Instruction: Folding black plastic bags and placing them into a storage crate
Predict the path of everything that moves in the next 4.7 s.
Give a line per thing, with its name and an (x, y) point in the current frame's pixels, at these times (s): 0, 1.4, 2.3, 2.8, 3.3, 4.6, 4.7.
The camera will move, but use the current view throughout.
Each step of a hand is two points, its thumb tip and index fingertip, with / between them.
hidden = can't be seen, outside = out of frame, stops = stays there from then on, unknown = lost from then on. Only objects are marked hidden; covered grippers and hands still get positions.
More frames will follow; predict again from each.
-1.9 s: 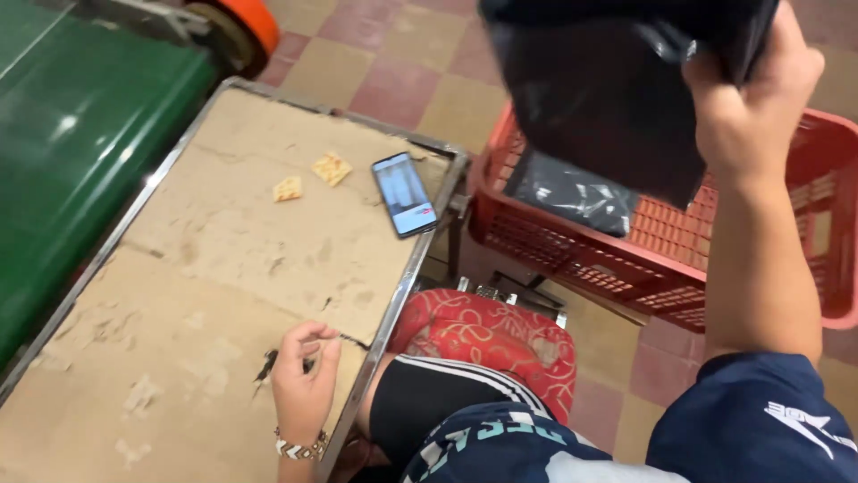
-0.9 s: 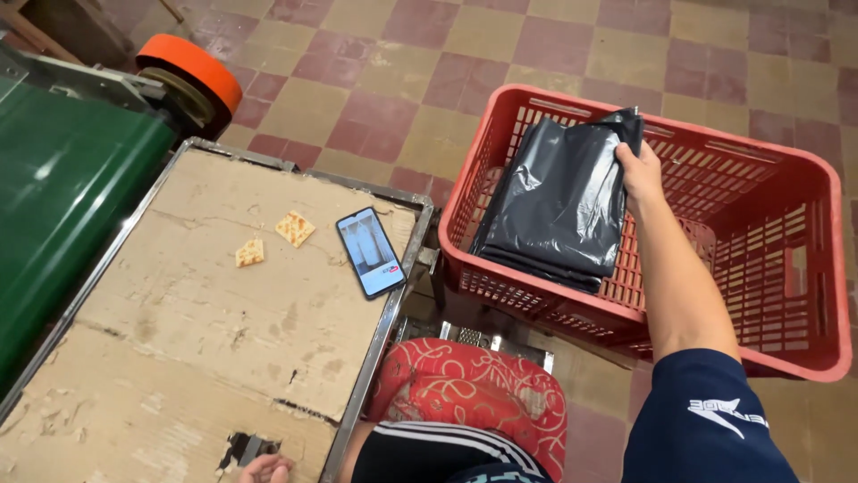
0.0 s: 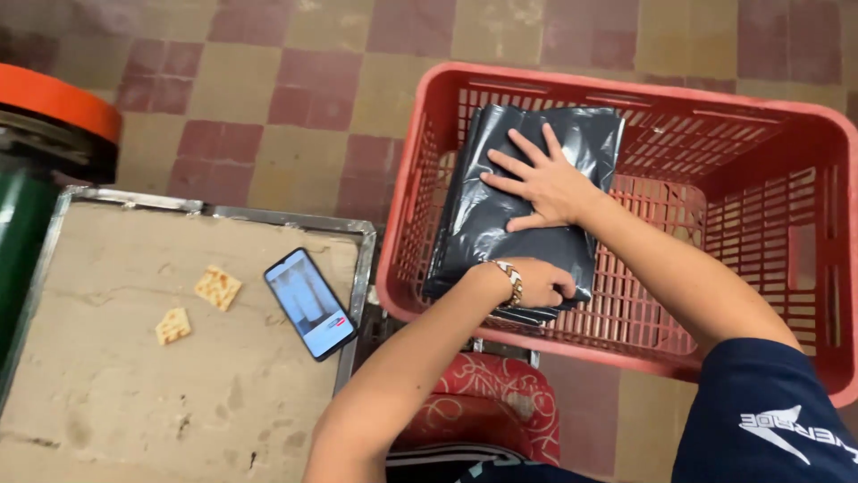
black plastic bag: (530, 201) (486, 231) hidden hidden hidden hidden hidden
small cracker piece: (173, 326) (173, 326) outside outside hidden hidden hidden
left hand: (556, 297)/(563, 296) outside outside outside outside outside outside
right hand: (502, 231)/(483, 178) (440, 153)/(442, 153) (171, 305)/(182, 284) outside outside (269, 430)/(263, 399) (269, 435)/(269, 403)

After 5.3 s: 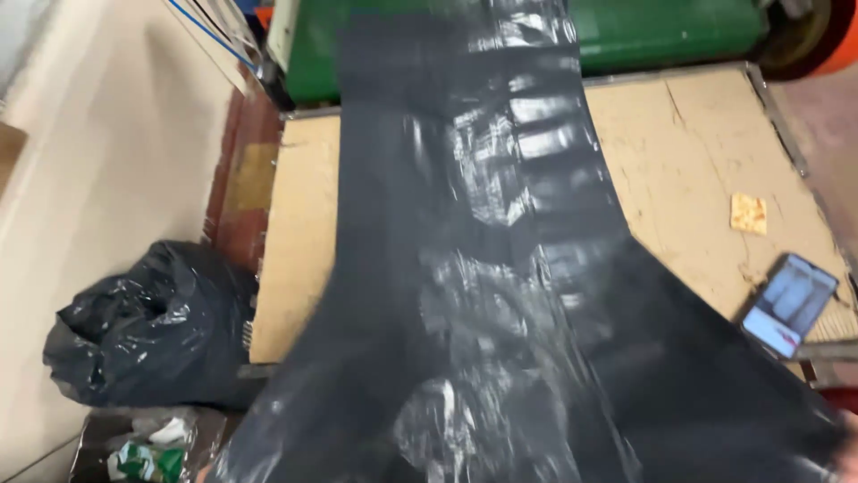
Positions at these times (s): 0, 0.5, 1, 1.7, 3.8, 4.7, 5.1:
black plastic bag: (478, 188) (461, 103) (442, 122) (447, 201) (434, 219) (401, 152) (383, 176)

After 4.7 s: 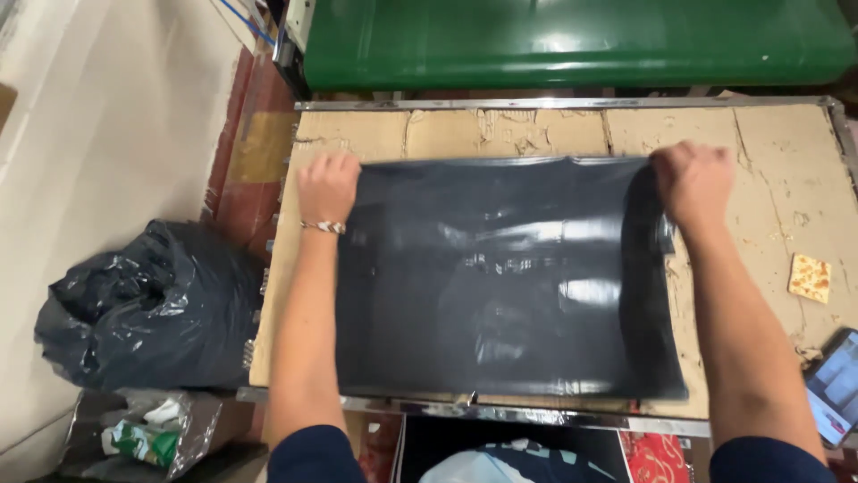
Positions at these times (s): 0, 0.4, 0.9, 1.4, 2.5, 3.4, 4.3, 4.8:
black plastic bag: (503, 275) (508, 289) (504, 289) (509, 287) (502, 273) (564, 289) (574, 307) (727, 385)
left hand: (357, 168)/(355, 163) (338, 301)/(343, 297) (344, 351)/(357, 360) (492, 341)/(482, 302) (412, 350)/(404, 325) (478, 281)/(467, 288) (542, 280)/(543, 267) (589, 326)/(586, 308)
right hand: (657, 158)/(654, 161) (678, 294)/(679, 297) (678, 333)/(675, 339) (494, 341)/(502, 288) (499, 330)/(502, 287) (559, 358)/(556, 352) (608, 360)/(628, 328) (804, 445)/(801, 424)

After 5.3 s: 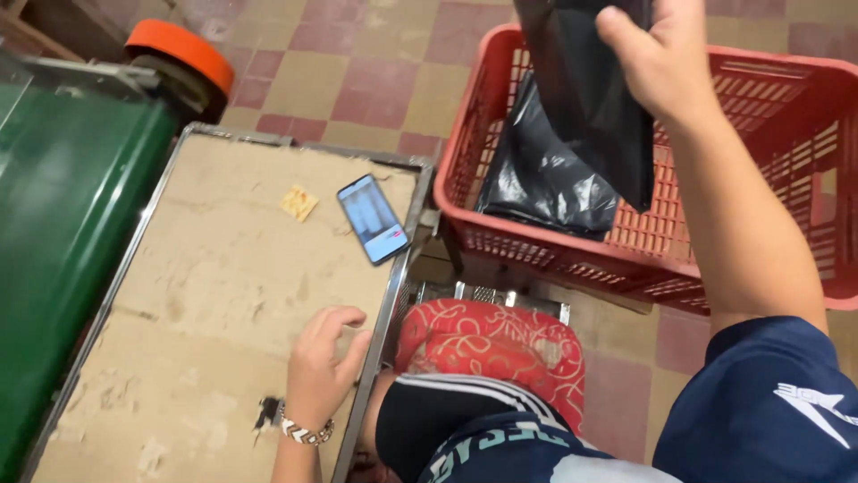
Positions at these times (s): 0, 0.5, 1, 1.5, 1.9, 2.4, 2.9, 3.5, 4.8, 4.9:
black plastic bag: (590, 81) (568, 150) (576, 147) (565, 146) (570, 150) (520, 187) hidden hidden hidden hidden
left hand: (366, 331)/(364, 324) (501, 226)/(501, 221) (565, 209)/(554, 208) (568, 192)/(555, 201) (391, 313)/(392, 302) outside outside outside outside outside
right hand: (605, 12)/outside (628, 106)/(629, 108) (581, 135)/(585, 93) (547, 166)/(536, 121) (552, 161)/(542, 119) (438, 111)/(431, 101) (224, 416)/(210, 407) (212, 418)/(202, 413) (217, 377)/(217, 375) (218, 378)/(219, 376)

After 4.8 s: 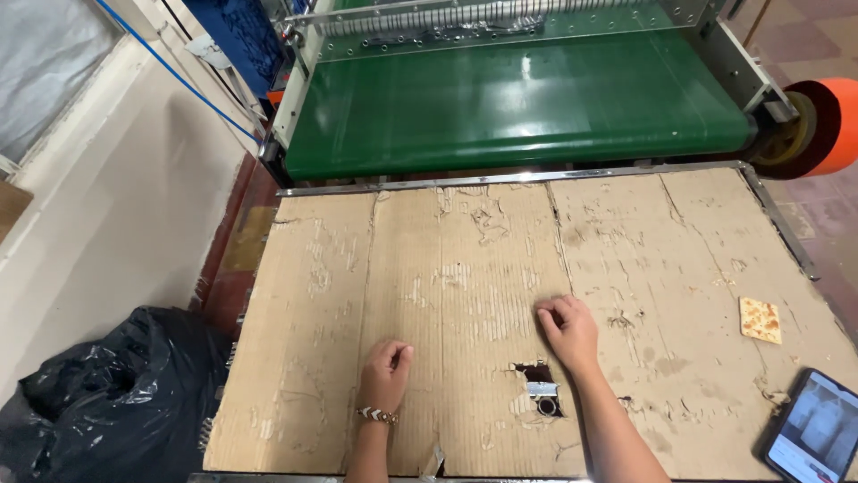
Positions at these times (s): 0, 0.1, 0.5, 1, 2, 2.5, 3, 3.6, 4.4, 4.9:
black plastic bag: (453, 26) (453, 26) (453, 26) (453, 26) (445, 153) (414, 449) (453, 278) (447, 285) (443, 304) (446, 332)
left hand: (408, 349)/(409, 356) (411, 343)/(414, 349) (431, 240)/(439, 247) (433, 188)/(450, 194) (406, 242)/(403, 246) outside (351, 247)/(322, 217) (304, 395)/(302, 405) (315, 419)/(298, 442) (328, 437)/(308, 412)
right hand: (541, 310)/(538, 307) (539, 311)/(537, 309) (535, 314)/(537, 315) (532, 317)/(536, 321) (548, 316)/(559, 295) outside/(637, 474) (612, 280)/(618, 274) (631, 368)/(647, 342) (634, 393)/(648, 371) (635, 418)/(656, 384)

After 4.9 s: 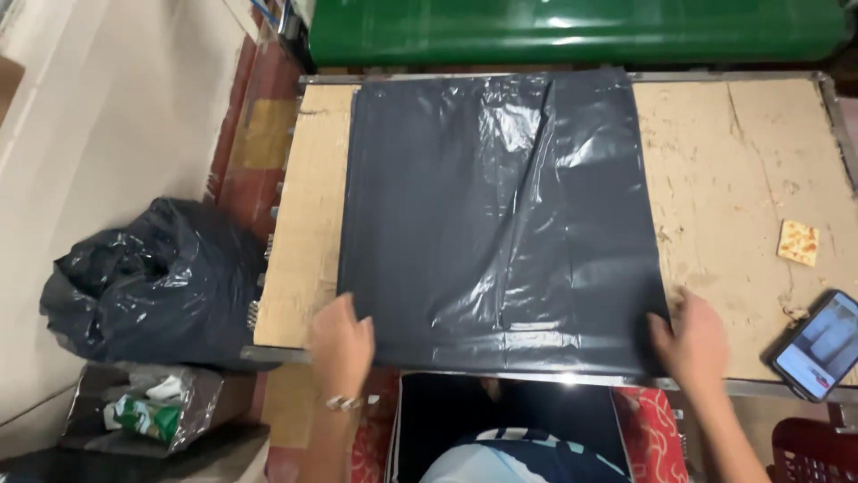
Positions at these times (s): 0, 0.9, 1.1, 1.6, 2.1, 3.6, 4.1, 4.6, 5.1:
black plastic bag: (499, 225) (486, 215) (485, 215) (506, 245) (503, 254) (497, 246) (492, 266) (502, 261) (501, 253)
left hand: (367, 319)/(349, 297) (506, 205)/(506, 169) (507, 205)/(506, 170) (437, 179)/(429, 155) (363, 198)/(359, 169) (335, 219)/(339, 225) (355, 313)/(363, 303) (467, 292)/(441, 248) (489, 246)/(468, 201)
right hand: (654, 318)/(681, 290) (589, 120)/(632, 105) (593, 118)/(628, 108) (626, 145)/(632, 137) (626, 189)/(620, 180) (681, 209)/(675, 211) (627, 312)/(644, 302) (523, 290)/(545, 245) (516, 227)/(537, 191)

